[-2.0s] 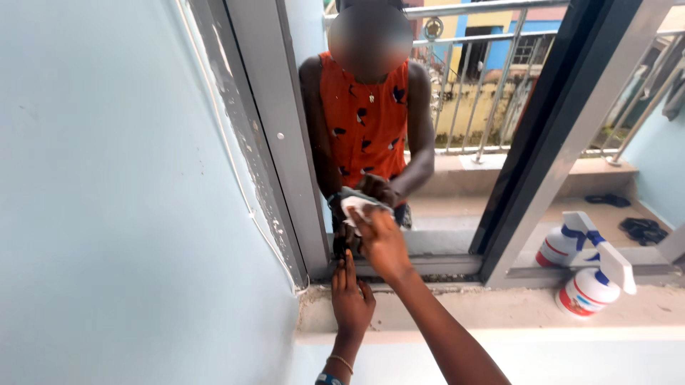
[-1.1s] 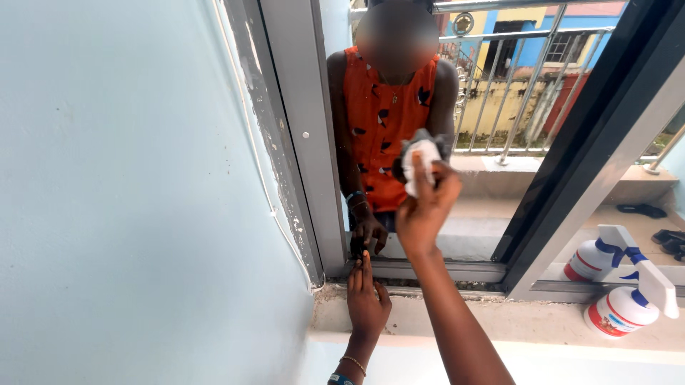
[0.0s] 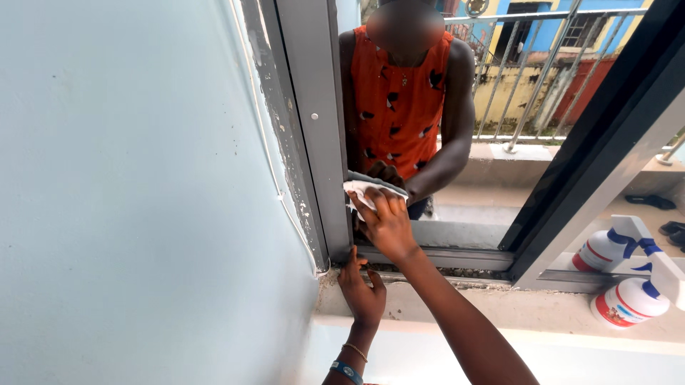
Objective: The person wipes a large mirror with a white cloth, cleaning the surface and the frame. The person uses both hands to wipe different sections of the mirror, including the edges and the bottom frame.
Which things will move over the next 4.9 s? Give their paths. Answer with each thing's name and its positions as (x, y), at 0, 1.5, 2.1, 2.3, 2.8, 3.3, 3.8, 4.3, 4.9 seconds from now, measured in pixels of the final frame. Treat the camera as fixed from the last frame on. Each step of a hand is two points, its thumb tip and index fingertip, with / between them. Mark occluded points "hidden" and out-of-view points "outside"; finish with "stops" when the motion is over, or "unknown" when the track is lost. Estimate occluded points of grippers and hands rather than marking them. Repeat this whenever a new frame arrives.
white cloth: (367, 194) (314, 108) (335, 212) (349, 228) (408, 172) (526, 169) (428, 212) (443, 195) (467, 219)
left hand: (370, 273)/(353, 247) (370, 273)/(354, 250) (372, 274)/(351, 249) (372, 273)/(354, 250) (383, 285)/(375, 258) (455, 281)/(444, 255) (468, 285)/(446, 255) (455, 280)/(444, 257) (453, 280)/(445, 257)
right hand: (363, 220)/(351, 193) (337, 128)/(310, 109) (345, 227)/(329, 219) (361, 234)/(352, 229) (413, 205)/(396, 195) (502, 208)/(500, 162) (440, 229)/(427, 207) (453, 209)/(435, 188) (470, 226)/(474, 197)

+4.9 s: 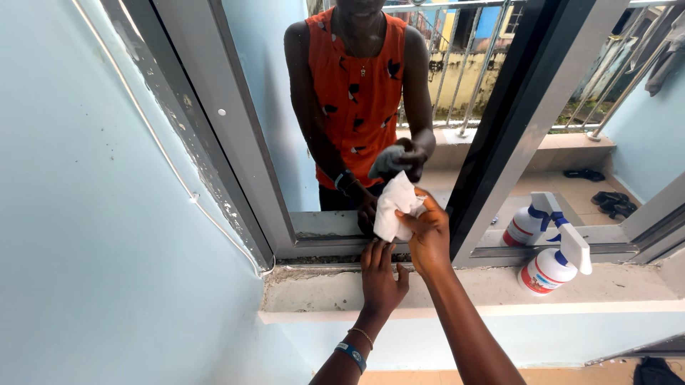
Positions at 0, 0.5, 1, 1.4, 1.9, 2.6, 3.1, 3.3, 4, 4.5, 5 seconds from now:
white cloth: (397, 206) (413, 126) (409, 73) (412, 143) (477, 105) (476, 79) (477, 109) (467, 82) (482, 105) (455, 159) (441, 203)
right hand: (400, 213)/(403, 185) (411, 143)/(417, 129) (412, 112)/(393, 79) (402, 166)/(406, 128) (454, 135)/(484, 94) (462, 128)/(463, 80) (451, 154)/(468, 104) (455, 128)/(452, 86) (483, 130)/(480, 125) (453, 187)/(456, 181) (443, 221)/(447, 206)

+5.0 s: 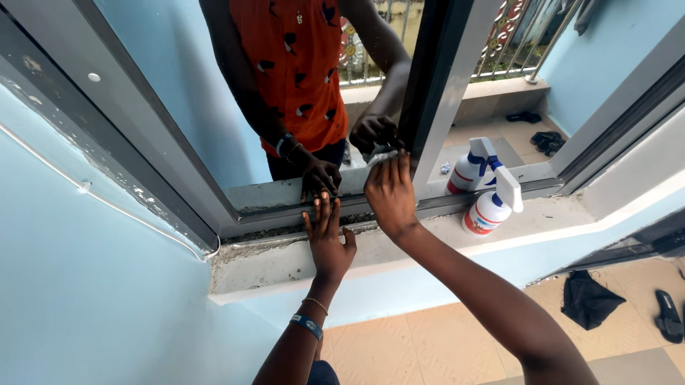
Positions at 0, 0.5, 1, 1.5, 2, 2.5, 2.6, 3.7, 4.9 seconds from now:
white cloth: (382, 159) (379, 180) (374, 181) (327, 191) (361, 222) (358, 234) (354, 233) (357, 186) (376, 172)
left hand: (343, 227)/(336, 198) (342, 228)/(335, 198) (340, 232)/(325, 196) (356, 225)/(307, 204) (352, 236)/(335, 203) (334, 233)/(340, 218) (345, 235)/(341, 223) (332, 237)/(322, 225) (340, 234)/(310, 210)
right hand: (386, 178)/(388, 162) (380, 196)/(382, 182) (367, 203)/(369, 189) (324, 202)/(329, 196) (376, 228)/(373, 209) (375, 232)/(370, 217) (372, 229)/(370, 218) (347, 224)/(364, 187) (353, 197)/(367, 164)

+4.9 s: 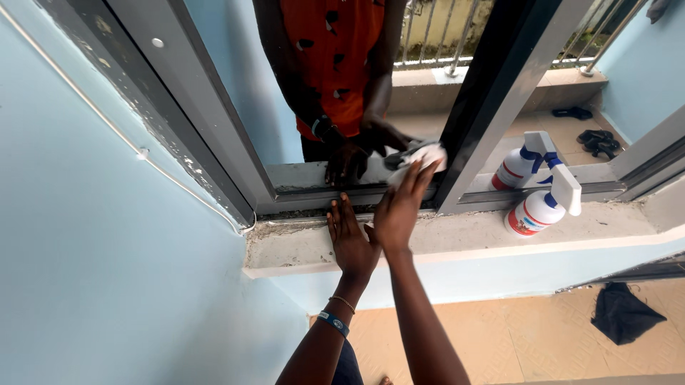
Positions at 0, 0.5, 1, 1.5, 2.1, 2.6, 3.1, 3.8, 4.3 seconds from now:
white cloth: (421, 163) (420, 154) (384, 153) (370, 85) (469, 58) (322, 114) (400, 155) (329, 145) (314, 121)
left hand: (371, 223)/(344, 196) (365, 224)/(346, 197) (378, 224)/(348, 197) (375, 228)/(353, 198) (376, 219)/(350, 194) (383, 223)/(352, 198) (391, 225)/(352, 194) (380, 222)/(356, 198) (381, 225)/(356, 198)
right hand: (393, 187)/(412, 153) (393, 183)/(420, 144) (368, 191)/(386, 142) (365, 146)/(365, 89) (407, 87)/(468, 62) (313, 157)/(312, 124) (381, 185)/(399, 148) (338, 169)/(329, 148) (329, 155)/(313, 131)

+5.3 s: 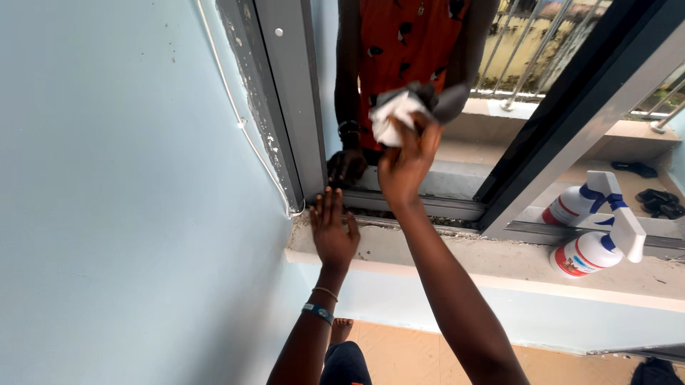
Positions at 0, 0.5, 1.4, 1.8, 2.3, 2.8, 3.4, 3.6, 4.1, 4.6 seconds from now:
white cloth: (397, 118) (336, 145) (378, 199) (440, 203) (420, 200) (421, 197) (447, 199) (439, 199) (447, 200) (455, 203)
left hand: (346, 211)/(336, 189) (338, 219)/(336, 194) (351, 223)/(357, 198) (370, 223)/(359, 193) (365, 223)/(361, 195) (365, 225)/(363, 204) (369, 229)/(372, 203) (369, 229)/(371, 201) (370, 229)/(367, 201) (371, 229)/(366, 201)
right hand: (399, 149)/(390, 119) (348, 169)/(330, 147) (396, 209)/(390, 190) (449, 209)/(448, 195) (436, 206)/(434, 188) (434, 202)/(435, 188) (457, 205)/(457, 192) (446, 206)/(447, 190) (458, 208)/(460, 194) (464, 209)/(460, 201)

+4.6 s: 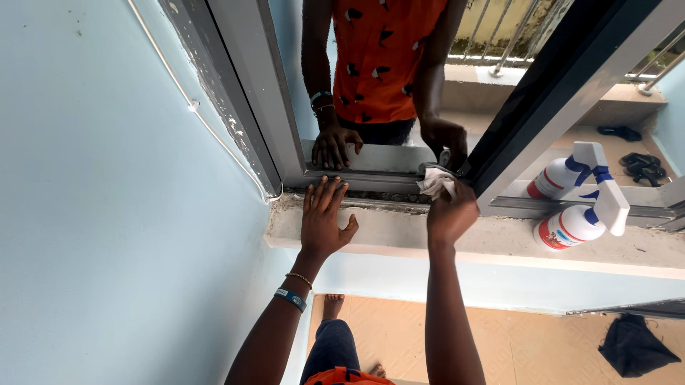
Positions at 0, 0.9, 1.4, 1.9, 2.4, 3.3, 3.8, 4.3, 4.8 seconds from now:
white cloth: (437, 182) (430, 172) (368, 177) (385, 175) (341, 172) (312, 172) (361, 175) (399, 174) (412, 185)
left hand: (350, 213)/(344, 184) (345, 213)/(343, 204) (345, 215)/(343, 206) (336, 218)/(341, 208) (328, 215)/(335, 204) (327, 205)/(318, 205) (323, 209)/(319, 185) (331, 207)/(324, 181) (343, 210)/(341, 185)
right hand: (445, 188)/(442, 179) (432, 194)/(423, 176) (375, 188)/(370, 179) (390, 179)/(390, 172) (344, 177)/(343, 175) (317, 188)/(317, 182) (366, 179)/(364, 179) (399, 175)/(407, 168) (410, 195)/(401, 182)

